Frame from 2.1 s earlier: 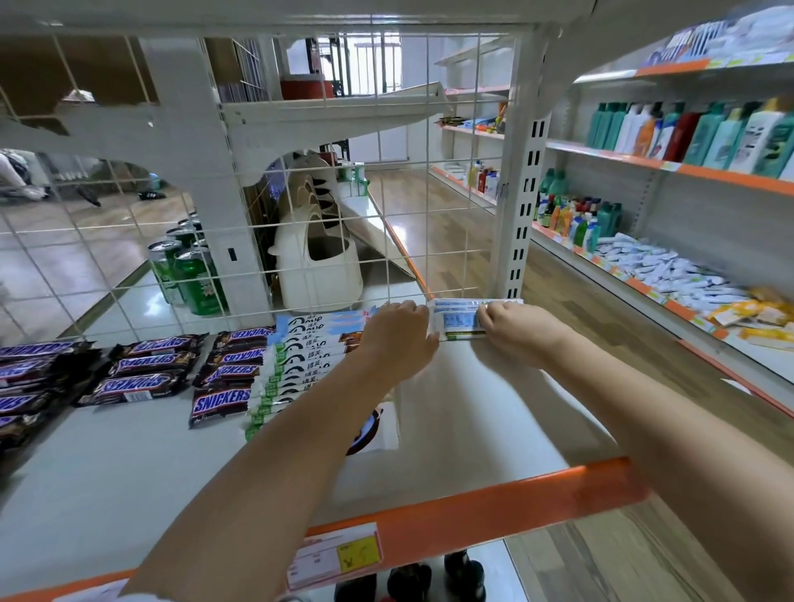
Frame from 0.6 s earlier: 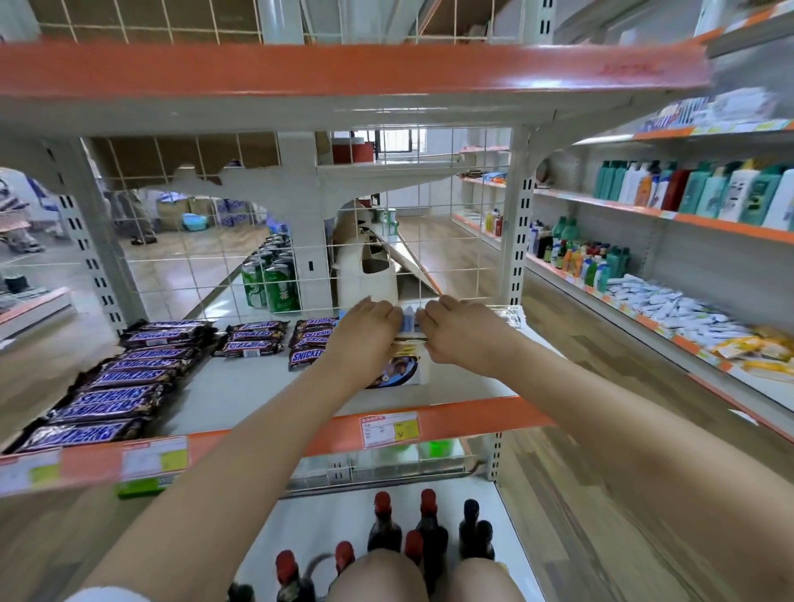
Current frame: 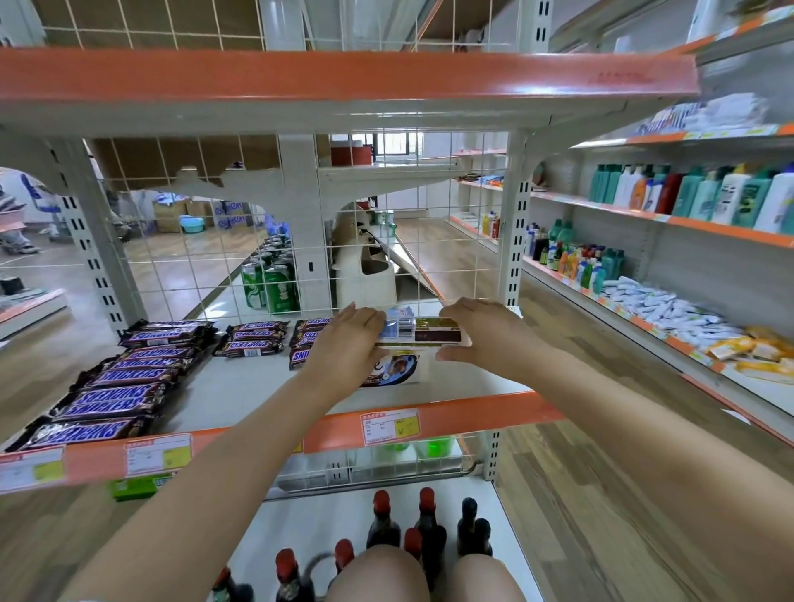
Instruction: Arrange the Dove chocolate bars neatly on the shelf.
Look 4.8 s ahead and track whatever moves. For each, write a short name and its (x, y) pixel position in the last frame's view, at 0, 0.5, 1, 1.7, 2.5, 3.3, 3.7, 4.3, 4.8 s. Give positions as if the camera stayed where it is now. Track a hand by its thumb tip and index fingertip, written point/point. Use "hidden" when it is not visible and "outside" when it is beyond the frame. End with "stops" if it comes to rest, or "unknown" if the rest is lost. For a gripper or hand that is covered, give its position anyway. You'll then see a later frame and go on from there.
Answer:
white and blue Dove chocolate bar: (413, 329) (412, 327) (405, 322) (409, 332) (398, 337) (381, 374) (378, 377) (377, 374) (395, 375)
left hand: (380, 342)/(380, 312) (368, 359)/(366, 316) (372, 324)/(379, 331) (370, 337)/(372, 339) (358, 347)/(356, 354) (346, 381)/(332, 393) (343, 383)/(322, 399) (345, 379)/(322, 377) (397, 337)/(390, 335)
right hand: (434, 346)/(438, 305) (449, 316)/(450, 316) (468, 318)/(461, 321) (448, 318)/(452, 331) (436, 319)/(439, 329) (411, 371)/(419, 359) (406, 373)/(416, 363) (407, 367)/(424, 355) (462, 338)/(467, 319)

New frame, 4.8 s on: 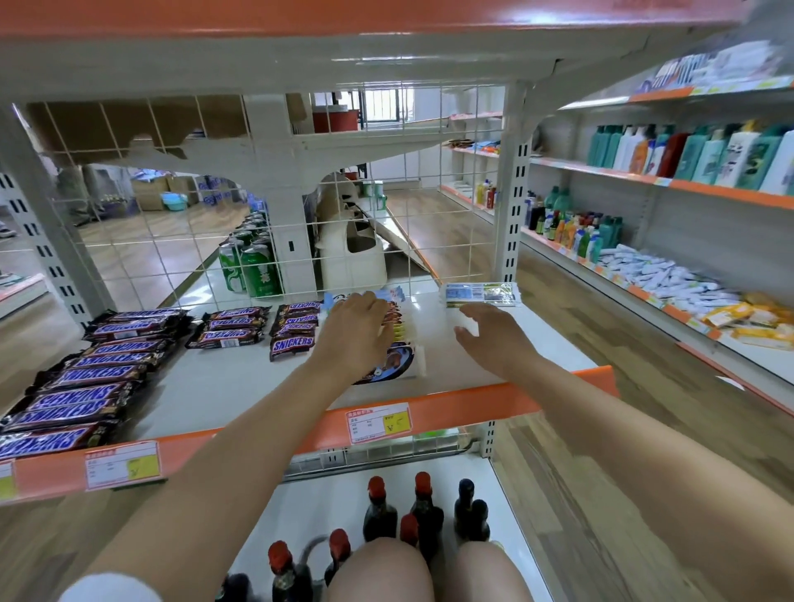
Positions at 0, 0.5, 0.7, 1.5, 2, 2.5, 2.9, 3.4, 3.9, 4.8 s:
white and blue Dove chocolate bar: (481, 293) (481, 293) (481, 293) (475, 290) (473, 289) (476, 291) (453, 312) (414, 311) (414, 316) (386, 316)
left hand: (385, 324)/(377, 321) (456, 313)/(440, 303) (462, 306)/(449, 297) (466, 298)/(457, 284) (458, 297)/(448, 283) (449, 305)/(440, 274) (416, 368)/(414, 310) (376, 333)/(373, 294) (373, 336)/(372, 297) (356, 316)/(362, 318)
right hand: (457, 321)/(461, 300) (500, 318)/(505, 305) (504, 311)/(506, 298) (491, 290)/(486, 284) (498, 298)/(494, 286) (503, 295)/(492, 279) (501, 364)/(496, 338) (444, 332)/(441, 271) (437, 334)/(447, 290) (461, 308)/(448, 305)

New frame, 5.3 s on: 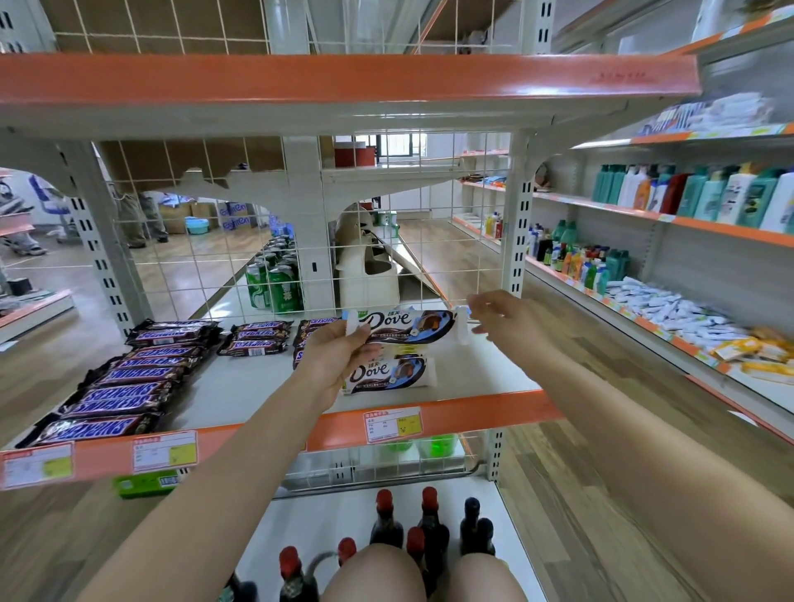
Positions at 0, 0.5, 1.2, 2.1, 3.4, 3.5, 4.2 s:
white and blue Dove chocolate bar: (404, 326) (401, 338) (387, 356) (381, 378) (392, 380) stops
left hand: (370, 329)/(372, 327) (363, 349)/(361, 348) (348, 364)/(340, 366) (344, 382)/(329, 393) (460, 315)/(455, 304) (461, 311)/(456, 301) (450, 305)/(445, 299)
right hand: (469, 295)/(466, 303) (446, 316)/(447, 319) (422, 351)/(432, 347) (415, 369)/(426, 359) (517, 321)/(517, 315) (511, 318)/(511, 312) (500, 311)/(495, 303)

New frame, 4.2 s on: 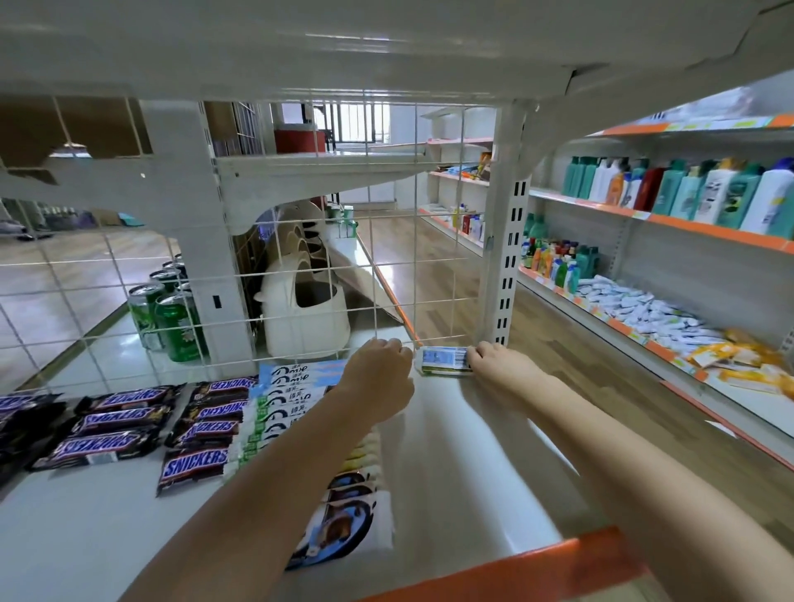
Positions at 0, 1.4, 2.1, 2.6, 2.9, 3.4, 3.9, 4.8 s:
white and blue Dove chocolate bar: (452, 360) (341, 466) (341, 478) (322, 446) (316, 487) (340, 463) (336, 497) (288, 539)
left hand: (416, 363)/(408, 349) (257, 504)/(271, 414) (275, 526)/(270, 429) (208, 451)/(230, 470) (255, 496)/(263, 485) (256, 491)/(241, 456) (257, 532)/(247, 535) (214, 579)/(182, 601)
right hand: (483, 359)/(475, 344) (391, 507)/(398, 416) (399, 474)/(401, 461) (438, 468)/(434, 458) (431, 512)/(420, 501) (471, 385)/(447, 412) (409, 461)/(411, 474) (348, 538)/(358, 507)

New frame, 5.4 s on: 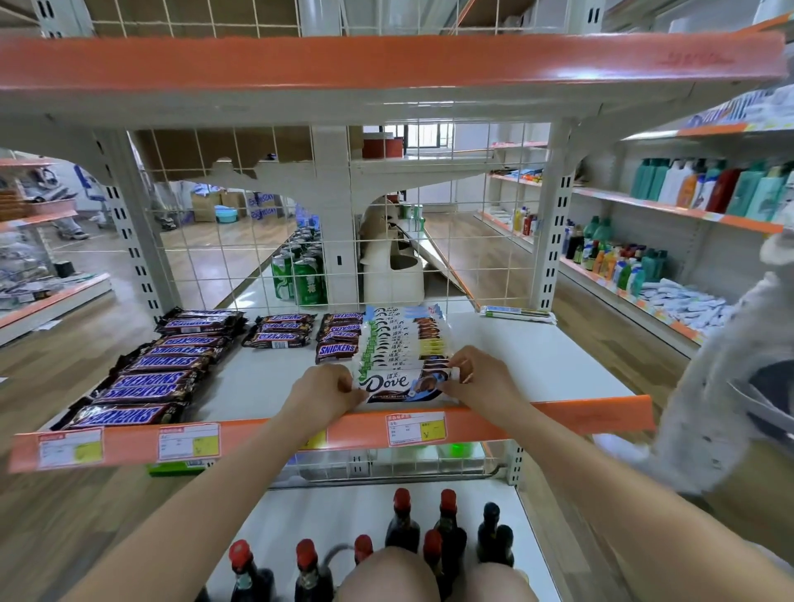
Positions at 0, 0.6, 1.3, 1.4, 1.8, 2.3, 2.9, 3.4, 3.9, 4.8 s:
white and blue Dove chocolate bar: (517, 314) (517, 314) (517, 314) (517, 314) (517, 314) (508, 314) (507, 309) (466, 298) (442, 318) (437, 331)
left hand: (367, 388)/(348, 397) (437, 341)/(427, 325) (487, 320)/(472, 311) (488, 318)/(473, 308) (482, 314)/(470, 301) (471, 311)/(457, 304) (451, 309)/(440, 304) (436, 318)/(422, 279) (400, 338)/(397, 307) (390, 352)/(394, 309)
right hand: (437, 380)/(449, 363) (489, 354)/(494, 331) (530, 334)/(538, 325) (528, 328)/(536, 322) (517, 314)/(529, 316) (522, 312)/(526, 313) (512, 311)/(520, 304) (496, 331)/(492, 296) (469, 356)/(473, 305) (467, 328)/(478, 339)

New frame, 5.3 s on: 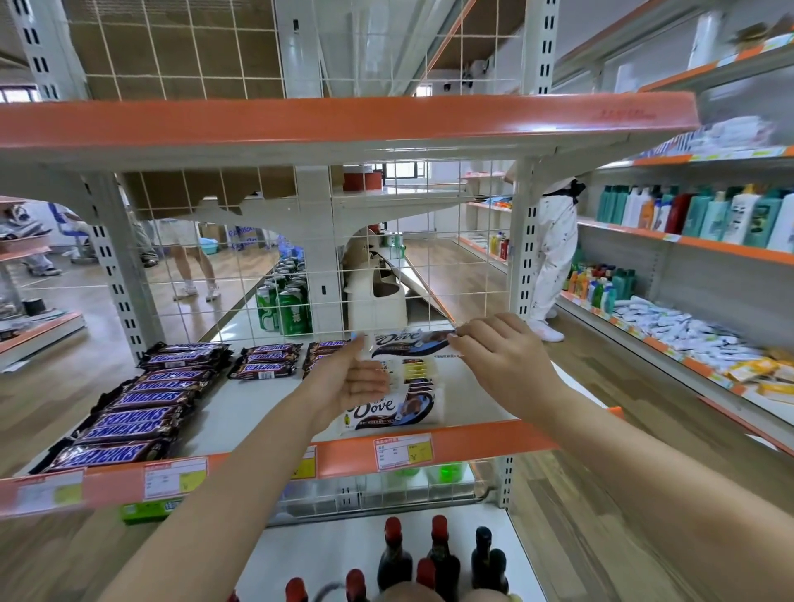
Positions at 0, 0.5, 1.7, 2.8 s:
white and blue Dove chocolate bar: (412, 344) (410, 347) (402, 356) (390, 412)
left hand: (370, 337)/(384, 365) (375, 345)/(377, 354) (356, 372)/(354, 378) (344, 396)/(329, 419)
right hand: (468, 335)/(457, 341) (473, 317)/(469, 319) (435, 341)/(438, 342) (429, 395)/(431, 387)

